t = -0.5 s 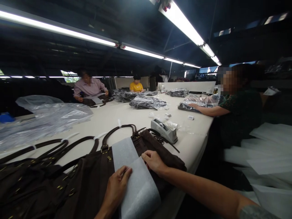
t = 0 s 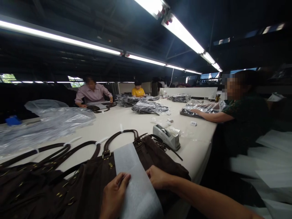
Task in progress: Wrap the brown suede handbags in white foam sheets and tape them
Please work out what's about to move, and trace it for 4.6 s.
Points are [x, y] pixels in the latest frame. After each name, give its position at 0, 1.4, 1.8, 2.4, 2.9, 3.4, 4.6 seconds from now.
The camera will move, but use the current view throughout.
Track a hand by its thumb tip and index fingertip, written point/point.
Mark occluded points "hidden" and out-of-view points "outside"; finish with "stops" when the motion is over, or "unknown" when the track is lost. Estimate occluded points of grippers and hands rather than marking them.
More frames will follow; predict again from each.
white foam sheet: [136, 181] [132, 166] [137, 189] [136, 180] [135, 176] [132, 177] [134, 179]
right hand: [140, 194]/[142, 189] [139, 167]/[140, 167] unknown

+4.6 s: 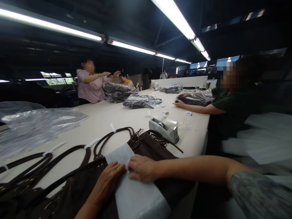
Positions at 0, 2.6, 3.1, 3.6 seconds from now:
white foam sheet: [135, 182] hidden hidden [131, 177]
piece of clear tape: hidden [177, 130] [178, 128] [182, 138]
right hand: [129, 179]/[129, 172] [175, 132]/[178, 133] [180, 129]/[181, 131] [181, 135]/[181, 139]

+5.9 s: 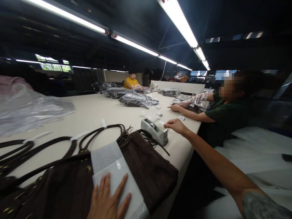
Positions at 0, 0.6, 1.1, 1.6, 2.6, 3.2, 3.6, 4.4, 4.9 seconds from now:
white foam sheet: [115, 176] [117, 179] [115, 183] [116, 185] hidden hidden hidden [115, 188] [115, 189]
piece of clear tape: [163, 126] [170, 139] [107, 164] [107, 169] stops
piece of clear tape: hidden hidden hidden hidden [161, 128] [168, 130] [173, 141] hidden hidden
right hand: [163, 126]/[164, 128] [169, 137]/[170, 141] [106, 164]/[105, 164] [107, 170]/[111, 167] [160, 127]/[163, 131] [169, 131]/[170, 133] [171, 138]/[172, 141] unknown

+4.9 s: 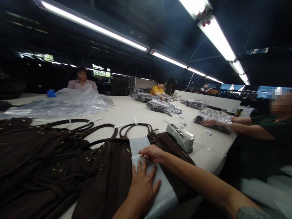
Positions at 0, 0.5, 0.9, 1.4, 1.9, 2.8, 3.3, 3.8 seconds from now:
left hand: [159, 179]/[156, 166] [158, 178]/[153, 164] [145, 161]/[144, 161] [147, 161]/[147, 169] [148, 164]/[148, 172] [145, 162]/[146, 170] [146, 166]/[149, 174] [145, 167]/[148, 172]

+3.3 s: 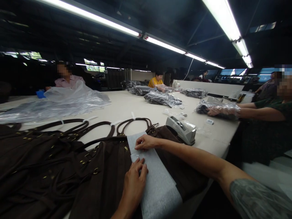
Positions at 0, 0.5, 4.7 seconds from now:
brown suede handbag: [137, 167] [137, 167] [131, 113]
white foam sheet: [151, 170] [151, 169] [130, 111]
left hand: [145, 166]/[149, 173] [144, 166]/[148, 170] [132, 129]/[132, 129]
right hand: [134, 150]/[137, 150] [134, 154]/[137, 149] [149, 105]/[150, 103]

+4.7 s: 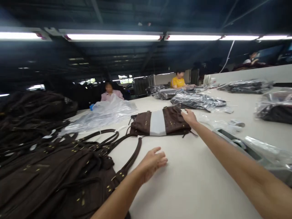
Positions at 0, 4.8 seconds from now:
brown suede handbag: [159, 122] [173, 125]
right hand: [181, 111]/[182, 108] outside

